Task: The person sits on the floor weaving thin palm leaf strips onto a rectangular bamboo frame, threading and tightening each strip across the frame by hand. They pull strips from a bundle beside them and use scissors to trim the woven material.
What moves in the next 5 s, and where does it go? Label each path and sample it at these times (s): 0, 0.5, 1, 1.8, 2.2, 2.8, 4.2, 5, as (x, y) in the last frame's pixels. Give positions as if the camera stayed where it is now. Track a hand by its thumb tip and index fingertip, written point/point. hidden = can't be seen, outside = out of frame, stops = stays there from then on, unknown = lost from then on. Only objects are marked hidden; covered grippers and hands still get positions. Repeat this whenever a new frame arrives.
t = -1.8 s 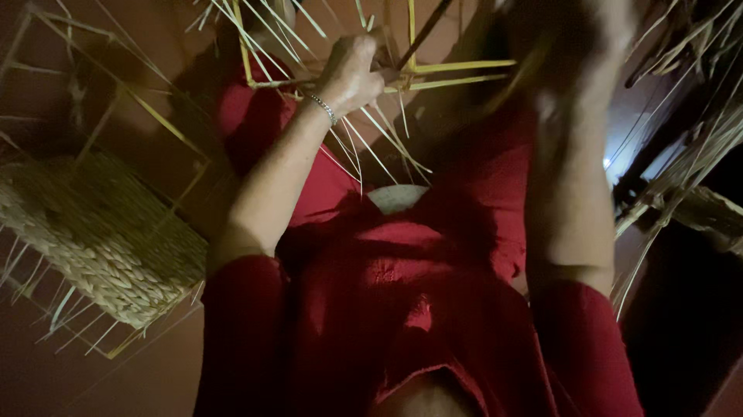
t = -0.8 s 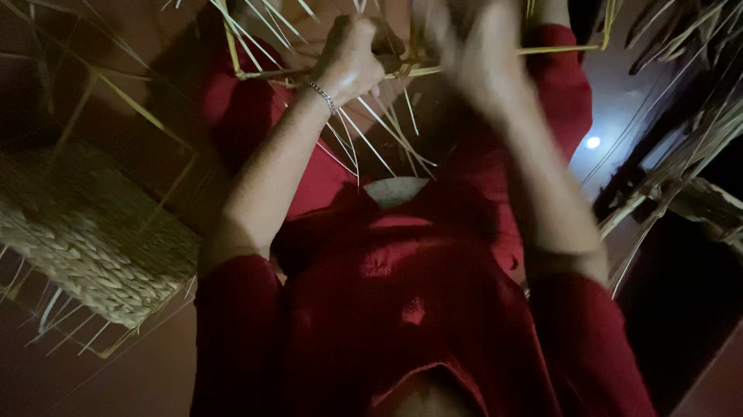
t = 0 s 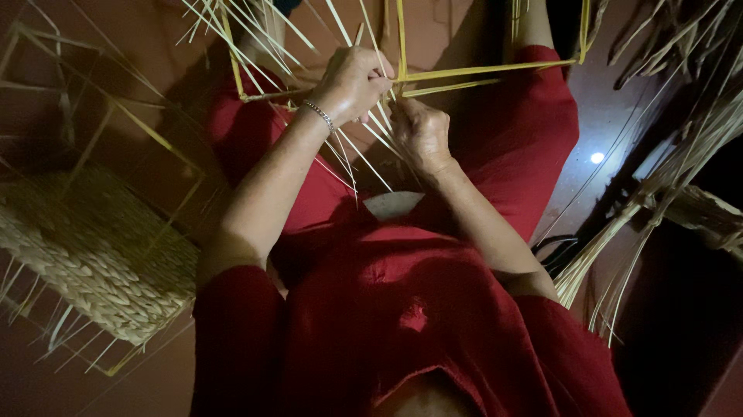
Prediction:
yellow rectangular frame with attached strips: (402, 32) (402, 32) (400, 25) (400, 17) (398, 3) (392, 7) outside outside
flat tan palm leaf strip: (395, 97) (392, 100) (400, 106) (398, 57) (397, 32) (390, 87) hidden (386, 59)
thin pale strip: (373, 41) (370, 38) (361, 36) (340, 17) (338, 1) (360, 9) hidden outside
left hand: (388, 78)/(390, 78) (388, 74)/(391, 74) (383, 78)/(390, 64) (388, 78)/(398, 57) (391, 75)/(398, 66) (384, 83)/(378, 54) (391, 44)/(392, 40) (391, 68)/(379, 43)
right hand: (397, 103)/(393, 106) (387, 111)/(395, 111) (411, 128)/(417, 144) unknown

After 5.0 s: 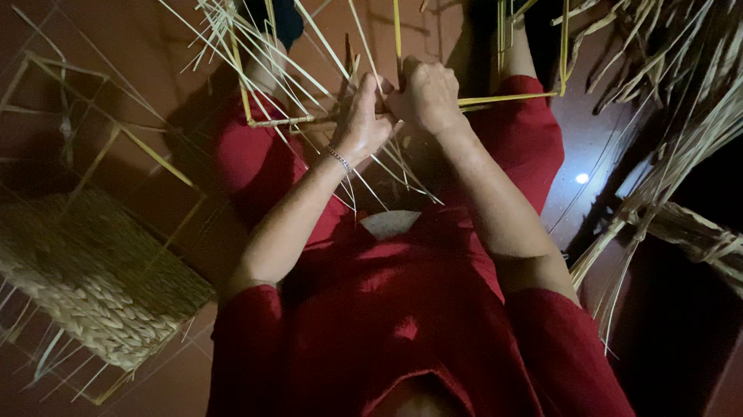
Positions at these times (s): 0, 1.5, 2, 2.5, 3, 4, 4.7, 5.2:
flat tan palm leaf strip: (392, 98) (430, 91) (454, 87) (444, 81) (452, 90) hidden (429, 125) (461, 80)
thin pale strip: (366, 49) (377, 59) (382, 66) (376, 60) (375, 68) hidden hidden hidden
left hand: (397, 107)/(387, 86) (358, 104)/(355, 73) (253, 143)/(251, 131) (302, 123)/(282, 120) (337, 124)/(331, 120) (406, 112)/(415, 107) (411, 110)/(422, 91) (414, 110)/(421, 87)
right hand: (382, 82)/(405, 72) (456, 88)/(462, 90) (489, 84)/(501, 77) (488, 74)/(496, 73) (496, 80)/(518, 82) (461, 114)/(467, 96) (441, 137)/(444, 137) (530, 51)/(504, 70)

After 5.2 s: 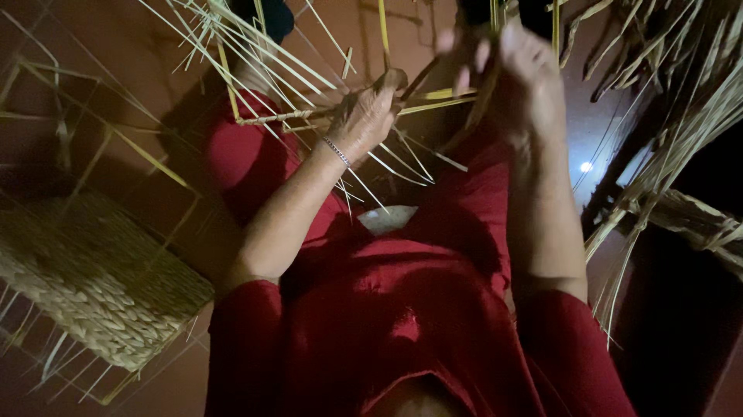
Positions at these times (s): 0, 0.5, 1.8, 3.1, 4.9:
yellow rectangular frame with attached strips: (384, 44) (387, 46) (394, 20) (431, 67) (385, 58)
flat tan palm leaf strip: (427, 72) (445, 45) (449, 139) (422, 122) hidden
thin pale strip: hidden hidden hidden (414, 47) (400, 68)
left hand: (395, 103)/(400, 79) (398, 101)/(408, 93) (407, 105)/(415, 100) (338, 6)/(350, 10) (409, 91)/(418, 83)
right hand: (498, 39)/(473, 60) (492, 1)/(492, 1) (579, 187)/(602, 193) (434, 142)/(439, 134) unknown

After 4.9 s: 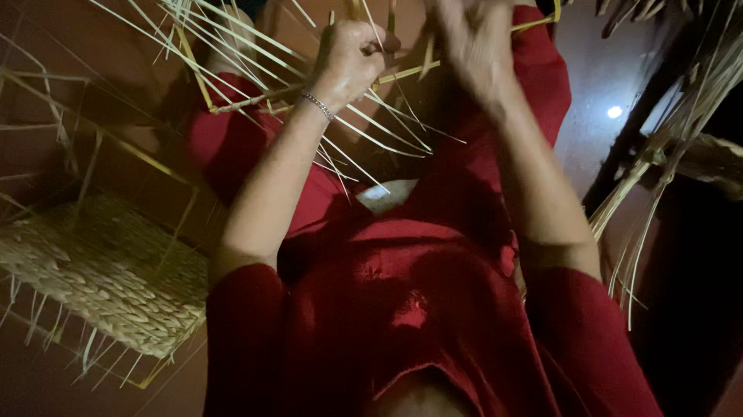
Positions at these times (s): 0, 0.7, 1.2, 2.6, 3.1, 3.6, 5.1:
yellow rectangular frame with attached strips: (354, 14) (353, 3) (352, 0) outside (355, 1) outside outside
flat tan palm leaf strip: hidden (389, 79) (394, 79) (414, 23) (409, 78) (421, 58) (456, 126)
thin pale strip: (371, 23) (369, 20) (374, 13) (379, 4) (385, 8) (377, 3) hidden
left hand: (385, 49)/(393, 39) (383, 59)/(386, 48) (387, 52)/(387, 57) (396, 63)/(395, 49) (395, 70)/(398, 67) (389, 65)/(393, 40) (387, 74)/(397, 69)

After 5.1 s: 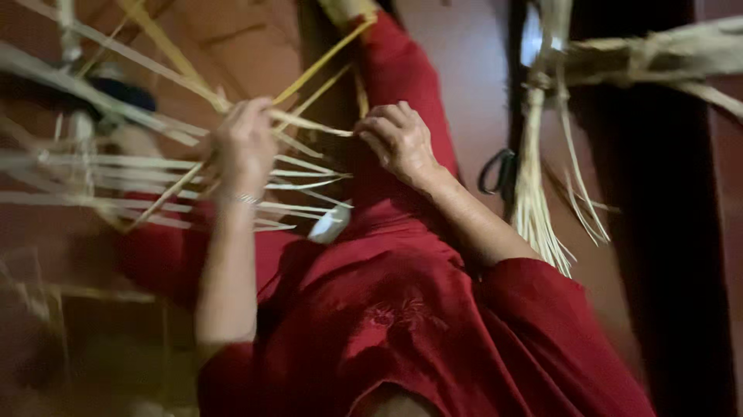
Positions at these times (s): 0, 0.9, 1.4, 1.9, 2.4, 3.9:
yellow rectangular frame with attached strips: (168, 52) (179, 44) (180, 61) stops
flat tan palm leaf strip: (319, 126) (349, 123) (349, 123) (349, 123) (349, 123) (301, 114)
small tied bundle of pale strips: (562, 98) (504, 111) (461, 117) (533, 88) (536, 77) (536, 77)
thin pale strip: hidden hidden (300, 45) (197, 84) (169, 102) (233, 62)
left hand: (263, 110)/(269, 101) (332, 95)/(332, 85) (334, 59)/(338, 63) outside/(5, 76) outside (204, 31)/(202, 22)
right hand: (371, 129)/(372, 124) (500, 115)/(501, 119) (470, 131)/(466, 124) (535, 91)/(539, 83) (423, 129)/(414, 113) (340, 121)/(348, 131)

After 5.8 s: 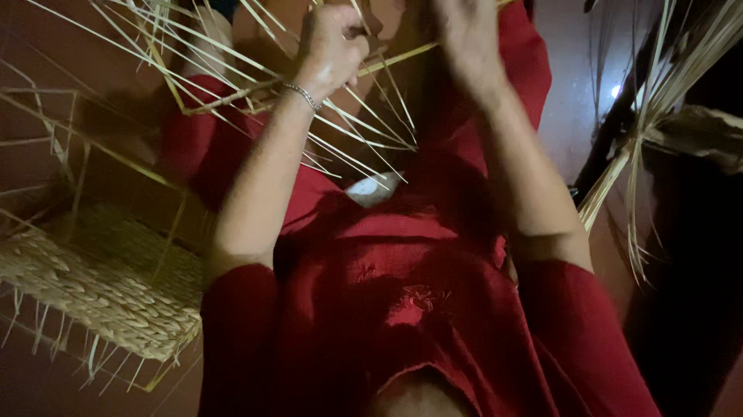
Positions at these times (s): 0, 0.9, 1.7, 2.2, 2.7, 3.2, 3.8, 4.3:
yellow rectangular frame with attached strips: (337, 12) outside outside outside outside outside outside outside
flat tan palm leaf strip: (377, 29) (381, 51) (384, 19) (385, 53) outside outside (413, 40) (413, 4)
thin pale strip: (369, 29) outside outside outside outside outside outside outside
left hand: (364, 40)/(376, 31) (381, 28)/(379, 39) outside (377, 32)/outside (381, 35)/(377, 11) (384, 43)/(391, 44) outside/(338, 2) (385, 43)/(387, 14)
right hand: (415, 3)/(410, 25) (387, 54)/(389, 48) (386, 19)/(388, 25) (396, 79)/(398, 82) outside (408, 23)/(416, 16) (446, 45)/(457, 42) outside

